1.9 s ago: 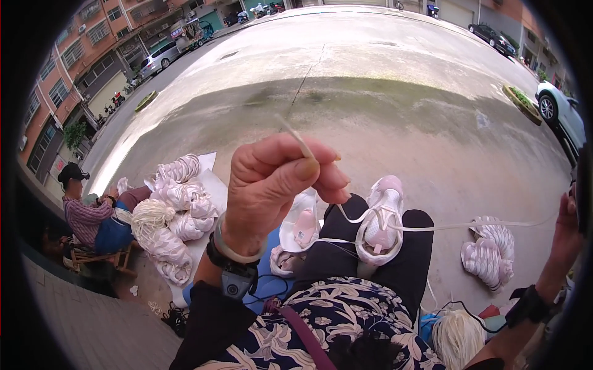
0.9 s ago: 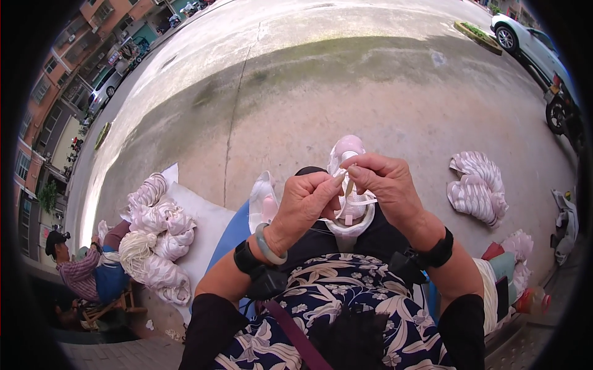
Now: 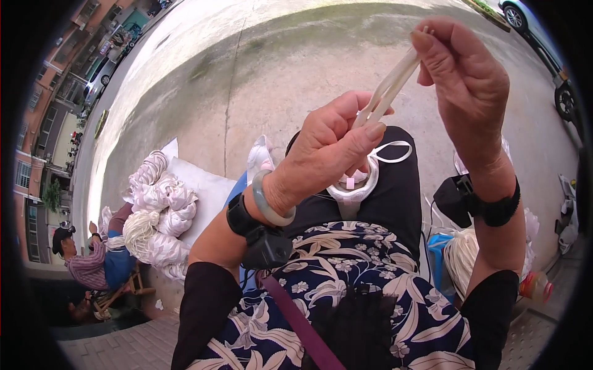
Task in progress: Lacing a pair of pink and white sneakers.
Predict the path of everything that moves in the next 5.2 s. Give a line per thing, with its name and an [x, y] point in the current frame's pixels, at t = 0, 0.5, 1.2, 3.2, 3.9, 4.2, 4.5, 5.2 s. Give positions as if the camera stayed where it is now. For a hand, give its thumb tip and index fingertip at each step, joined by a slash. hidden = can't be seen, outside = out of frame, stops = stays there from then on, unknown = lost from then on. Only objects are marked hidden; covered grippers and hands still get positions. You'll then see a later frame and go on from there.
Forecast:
pink and white sneaker: [354, 178] [354, 178] [341, 133] [342, 141] [349, 141] [351, 141] [353, 141] [352, 148]
white shoelace: [385, 94] [383, 212] [355, 178] [356, 175] [355, 174] [354, 168] [355, 166] [361, 187]
left hand: [376, 130]/[386, 119] [374, 223]/[358, 225] [383, 229]/[365, 228] [375, 238]/[368, 232] [380, 231]/[365, 226] [385, 229]/[371, 225] [387, 228]/[372, 223] [387, 277]/[389, 269]
right hand: [420, 43]/[413, 31] [456, 88]/[460, 92] [354, 134]/[357, 132] [356, 129]/[361, 126] [362, 142]/[365, 140] [376, 134]/[376, 134] [377, 134]/[377, 133] [350, 123]/[363, 130]

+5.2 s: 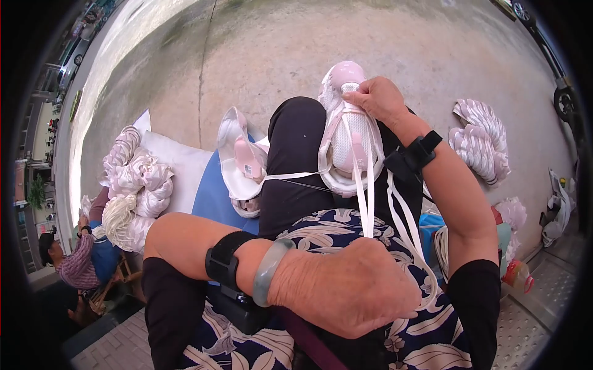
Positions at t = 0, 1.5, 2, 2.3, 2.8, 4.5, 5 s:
pink and white sneaker: [348, 129] [343, 127] [359, 124] [359, 124] [359, 124] [351, 124] [351, 124]
white shoelace: [367, 199] [380, 163] [364, 129] [355, 125] [356, 125] [344, 112] [353, 124]
left hand: [391, 313]/[394, 305] [440, 277]/[432, 268] [241, 179]/[255, 197] [222, 119]/[227, 128] [317, 133]/[328, 122] [109, 100]/[108, 106] [327, 131]/[324, 144]
right hand: [345, 96]/[359, 104] [367, 152]/[365, 128] [436, 194]/[444, 196] [454, 170]/[460, 172] [391, 153]/[390, 149] [547, 142]/[549, 144] [393, 132]/[389, 136]

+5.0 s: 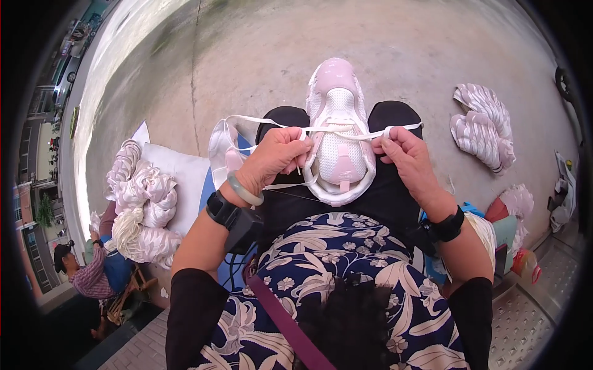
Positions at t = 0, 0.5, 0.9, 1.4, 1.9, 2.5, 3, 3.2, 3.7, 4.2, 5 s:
white shoelace: [339, 131] [338, 124] [338, 124] [339, 123] [340, 122] [335, 123] [333, 118] [329, 118] [351, 128] [344, 128] [338, 127]
left hand: [312, 141]/[311, 155] [303, 111]/[306, 121] [308, 121]/[308, 128] [313, 129]/[314, 126] [315, 117]/[317, 114] [330, 142]/[318, 112] [318, 138]/[318, 123] [318, 136]/[319, 122] [317, 136]/[310, 107] [313, 122]/[305, 102] [309, 107]/[315, 103]
right hand: [383, 137]/[380, 141] [371, 119]/[373, 126] [367, 123]/[368, 127] [361, 131]/[370, 131] [362, 132]/[371, 134] [352, 129]/[356, 129] [327, 136]/[333, 133] [325, 132]/[333, 131] [434, 200]/[439, 203] [422, 191]/[427, 182] [373, 162]/[374, 153]

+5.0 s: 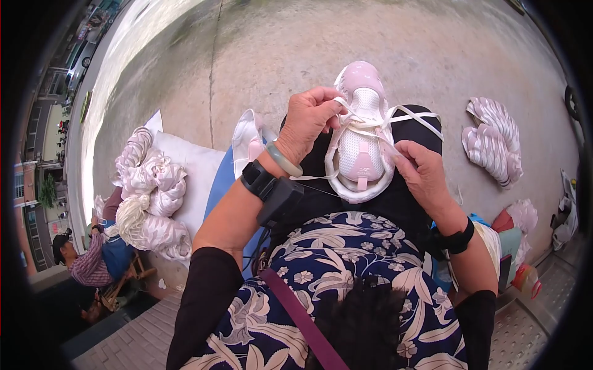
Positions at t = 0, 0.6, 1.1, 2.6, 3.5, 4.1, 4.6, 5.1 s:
white shoelace: [364, 124] [368, 128] [379, 120] [344, 131] [367, 132] [366, 130] stops
left hand: [337, 103]/[343, 100] [347, 100]/[346, 122] [370, 135]/[372, 130] [196, 180]/[193, 179] [351, 154]/[359, 128] [353, 156]/[365, 135] [352, 140]/[343, 132] [319, 125]/[308, 131]
right hand: [395, 160]/[396, 152] [452, 209]/[453, 207] [374, 156]/[383, 126] [382, 152]/[394, 123] [387, 140]/[385, 131] [385, 134]/[390, 137] [377, 130]/[383, 134] [381, 126]/[383, 127]

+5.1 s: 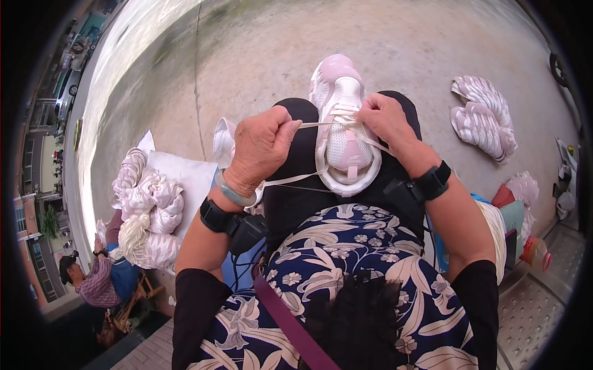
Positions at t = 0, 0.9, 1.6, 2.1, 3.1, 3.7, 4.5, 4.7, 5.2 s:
white shoelace: [339, 120] [352, 112] [349, 111] [348, 113] [343, 116] stops
left hand: [294, 122]/[284, 130] [337, 152]/[330, 146] [297, 121]/[296, 120] [280, 137]/[282, 137] [147, 168]/[146, 165] [309, 140]/[312, 151] [315, 120]/[314, 130] [314, 125]/[313, 133] [318, 127]/[317, 127]
right hand: [359, 115]/[362, 116] [378, 146]/[385, 135] [401, 132]/[402, 126] [419, 134]/[414, 127] [521, 155]/[521, 150] [390, 134]/[384, 145] [376, 112]/[372, 113] [376, 114]/[372, 113] [365, 120]/[374, 117]

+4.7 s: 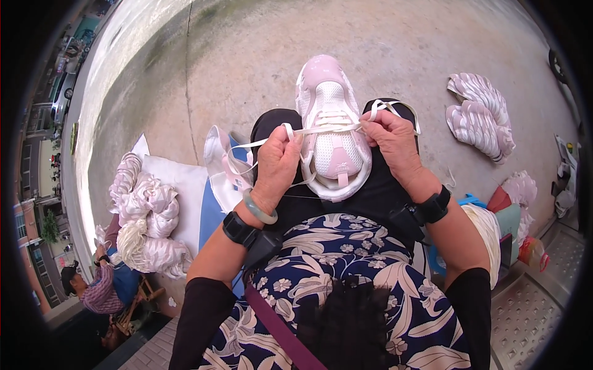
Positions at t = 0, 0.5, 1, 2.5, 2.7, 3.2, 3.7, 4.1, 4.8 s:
white shoelace: [332, 126] [328, 127] [326, 123] [305, 120] [306, 122] [304, 130] [309, 123] [314, 125] [328, 128]
left hand: [299, 136]/[298, 144] [302, 139]/[302, 139] [303, 123]/[302, 122] [309, 120]/[302, 121] [308, 122]/[303, 123] [257, 112]/[263, 114] [209, 104]/[214, 103] [230, 108]/[233, 101] [275, 130]/[275, 129]
right hand: [364, 123]/[360, 122] [353, 129]/[362, 126] [345, 146]/[337, 139] [321, 132]/[323, 135] [325, 137]/[328, 138] [327, 140]/[330, 140] [332, 150]/[334, 150] [398, 174]/[399, 177] [441, 165]/[439, 160]

